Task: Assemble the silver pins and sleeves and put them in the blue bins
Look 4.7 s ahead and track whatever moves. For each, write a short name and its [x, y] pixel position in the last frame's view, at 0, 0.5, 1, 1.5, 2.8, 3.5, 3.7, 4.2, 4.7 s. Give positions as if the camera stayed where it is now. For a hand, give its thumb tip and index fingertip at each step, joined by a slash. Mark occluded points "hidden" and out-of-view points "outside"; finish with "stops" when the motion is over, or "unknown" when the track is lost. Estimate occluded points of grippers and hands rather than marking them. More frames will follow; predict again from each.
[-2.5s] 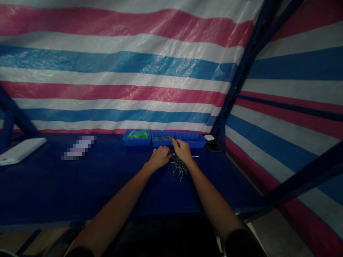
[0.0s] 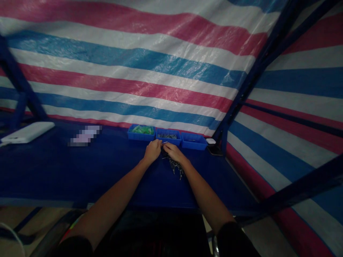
left hand: [161, 141]/[161, 147] [163, 143]/[163, 149] [159, 143]/[162, 145] [165, 150]/[167, 152] [162, 156]/[162, 157] [153, 156]/[157, 155] [156, 156]/[161, 157] [156, 153]/[159, 153] [159, 149]/[161, 152]
right hand: [163, 146]/[160, 149] [168, 145]/[168, 143] [188, 136]/[189, 135] [167, 149]/[165, 149] [171, 149]/[168, 148] [167, 149]/[164, 148] [165, 152]/[162, 150] [166, 150]/[163, 150] [167, 150]/[166, 148]

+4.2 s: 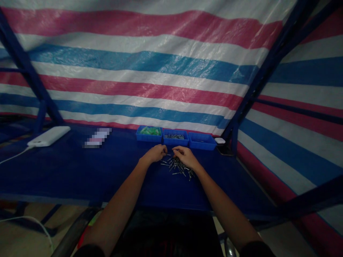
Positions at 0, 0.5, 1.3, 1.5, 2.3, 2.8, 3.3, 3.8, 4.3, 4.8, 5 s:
silver pin with sleeve: hidden hidden [170, 155] [172, 153] [174, 147] hidden hidden hidden hidden hidden hidden
silver pin with sleeve: hidden hidden hidden hidden hidden hidden [169, 155] [173, 147] hidden hidden hidden
silver pin with sleeve: hidden hidden hidden hidden hidden hidden hidden hidden [174, 157] [174, 146] [175, 147]
left hand: [164, 154]/[166, 154] [166, 149]/[169, 153] [166, 155]/[167, 156] [169, 152]/[171, 153] [172, 147]/[173, 150] [170, 158]/[169, 159] [166, 154]/[167, 155] [171, 143]/[172, 143] [171, 158]/[171, 157] [173, 146]/[176, 143] [174, 145]/[174, 142]
right hand: [173, 151]/[171, 150] [175, 151]/[173, 148] [189, 142]/[189, 141] [176, 149]/[175, 147] [177, 146]/[179, 152] [205, 136]/[205, 136] [186, 142]/[185, 142] [176, 149]/[175, 149] [203, 137]/[207, 136] [177, 148]/[176, 149] [178, 147]/[178, 152]

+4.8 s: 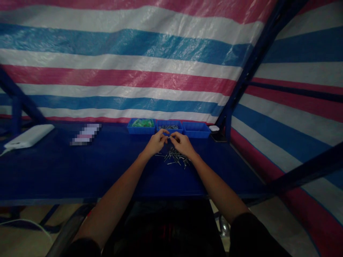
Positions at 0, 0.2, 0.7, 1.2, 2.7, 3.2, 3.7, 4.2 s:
left hand: [167, 137]/[169, 134] [168, 136]/[168, 133] [165, 140]/[167, 141] [161, 147]/[162, 149] [168, 148]/[166, 148] [164, 147]/[165, 148] [169, 150]/[168, 151] [169, 142]/[168, 145]
right hand: [171, 138]/[170, 139] [171, 138]/[172, 143] [175, 133]/[175, 139] [180, 132]/[181, 130] [171, 137]/[173, 137] [172, 149]/[171, 150] [173, 147]/[173, 149] [172, 144]/[172, 146]

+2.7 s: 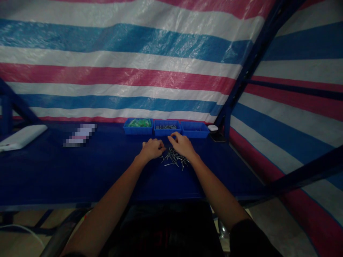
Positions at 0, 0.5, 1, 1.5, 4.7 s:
right hand: [168, 138]/[170, 137] [170, 150]/[168, 151] [171, 148]/[170, 150] [169, 144]/[170, 146] [172, 139]/[171, 137]

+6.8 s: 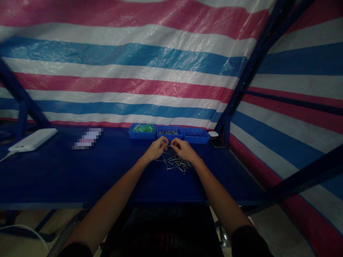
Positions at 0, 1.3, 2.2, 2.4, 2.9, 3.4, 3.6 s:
left hand: [167, 144]/[168, 142] [174, 152]/[173, 152] [174, 155]/[174, 154] [171, 154]/[171, 153] [172, 156]/[172, 155] [168, 147]/[171, 145] [169, 146]/[172, 142]
right hand: [172, 146]/[171, 146] [182, 140]/[184, 143] [180, 142]/[181, 147] [177, 143]/[178, 147] [173, 147]/[174, 151] [173, 148]/[172, 149] [172, 149]/[171, 149]

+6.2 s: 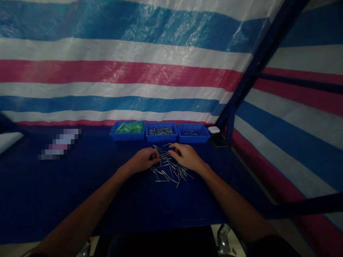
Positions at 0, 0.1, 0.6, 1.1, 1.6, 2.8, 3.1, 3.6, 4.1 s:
silver pin with sleeve: hidden hidden [163, 153] [163, 150] [164, 152] [154, 151] [155, 149] [174, 131] hidden
left hand: [159, 159]/[158, 160] [160, 156]/[159, 158] [162, 153]/[158, 162] [158, 149]/[160, 153] [159, 150]/[159, 158] [152, 149]/[153, 145] [152, 149]/[154, 147] [149, 151]/[154, 150] [146, 150]/[147, 155]
right hand: [170, 152]/[169, 148] [168, 154]/[166, 149] [164, 157]/[163, 158] [165, 155]/[165, 152] [168, 151]/[168, 152] [155, 155]/[154, 153] [157, 149]/[157, 152] [175, 136]/[177, 139] [161, 149]/[163, 148]

